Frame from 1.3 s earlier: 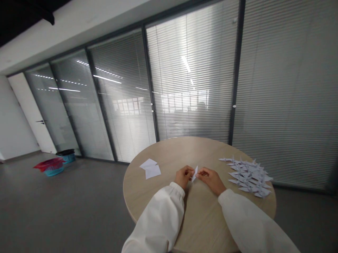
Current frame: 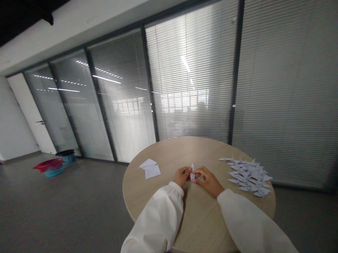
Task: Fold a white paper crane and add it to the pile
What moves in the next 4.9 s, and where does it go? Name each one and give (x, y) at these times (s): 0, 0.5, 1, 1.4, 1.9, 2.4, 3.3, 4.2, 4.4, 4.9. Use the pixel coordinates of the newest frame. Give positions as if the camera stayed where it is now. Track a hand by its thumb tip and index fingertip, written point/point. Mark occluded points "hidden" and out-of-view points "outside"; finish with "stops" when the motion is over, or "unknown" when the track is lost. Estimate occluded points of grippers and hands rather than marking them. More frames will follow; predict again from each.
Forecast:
left hand: (193, 169)/(194, 172) (197, 172)/(198, 175) (199, 176)/(198, 178) (195, 170)/(196, 171) (196, 171)/(198, 171) (196, 172)/(193, 174) (197, 172)/(197, 172) (192, 166)/(195, 172) (190, 165)/(194, 169) (187, 163)/(189, 166)
right hand: (194, 180)/(193, 174) (199, 171)/(197, 173) (200, 170)/(199, 173) (196, 174)/(197, 172) (198, 172)/(198, 175) (198, 172)/(198, 175) (195, 176)/(193, 178) (194, 177)/(192, 180) (194, 176)/(192, 180) (198, 172)/(195, 174)

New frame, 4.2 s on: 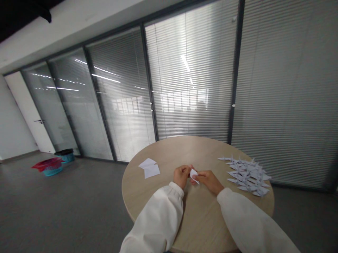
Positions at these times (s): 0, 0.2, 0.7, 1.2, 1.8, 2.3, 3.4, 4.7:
left hand: (192, 166)/(194, 171) (190, 164)/(193, 169) (187, 163)/(189, 166) (188, 163)/(189, 168) (186, 162)/(190, 167) (193, 168)/(192, 170) stops
right hand: (194, 177)/(192, 180) (194, 176)/(192, 179) (197, 171)/(195, 173) (200, 168)/(199, 172) (201, 169)/(199, 172) (200, 172)/(198, 166) (195, 176)/(195, 173) (198, 172)/(197, 172)

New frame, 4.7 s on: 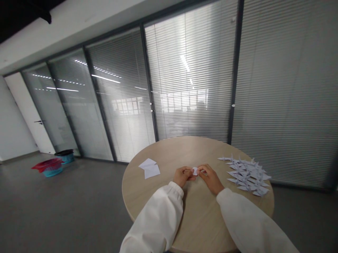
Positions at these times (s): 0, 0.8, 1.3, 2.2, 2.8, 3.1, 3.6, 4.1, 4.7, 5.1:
right hand: (198, 172)/(197, 172) (199, 173)/(199, 174) (198, 172)/(202, 165) (199, 173)/(199, 167) (200, 171)/(198, 167) (199, 173)/(196, 168) (198, 172)/(193, 168) (198, 172)/(194, 170) stops

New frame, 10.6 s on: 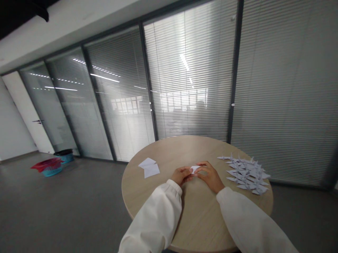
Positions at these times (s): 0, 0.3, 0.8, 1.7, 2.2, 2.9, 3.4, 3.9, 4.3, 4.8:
right hand: (196, 174)/(196, 173) (196, 173)/(196, 172) (198, 171)/(199, 172) (198, 172)/(200, 164) (198, 172)/(200, 164) (197, 173)/(199, 166) (198, 172)/(198, 165) (198, 172)/(197, 166) (196, 173)/(195, 168) (198, 171)/(197, 171)

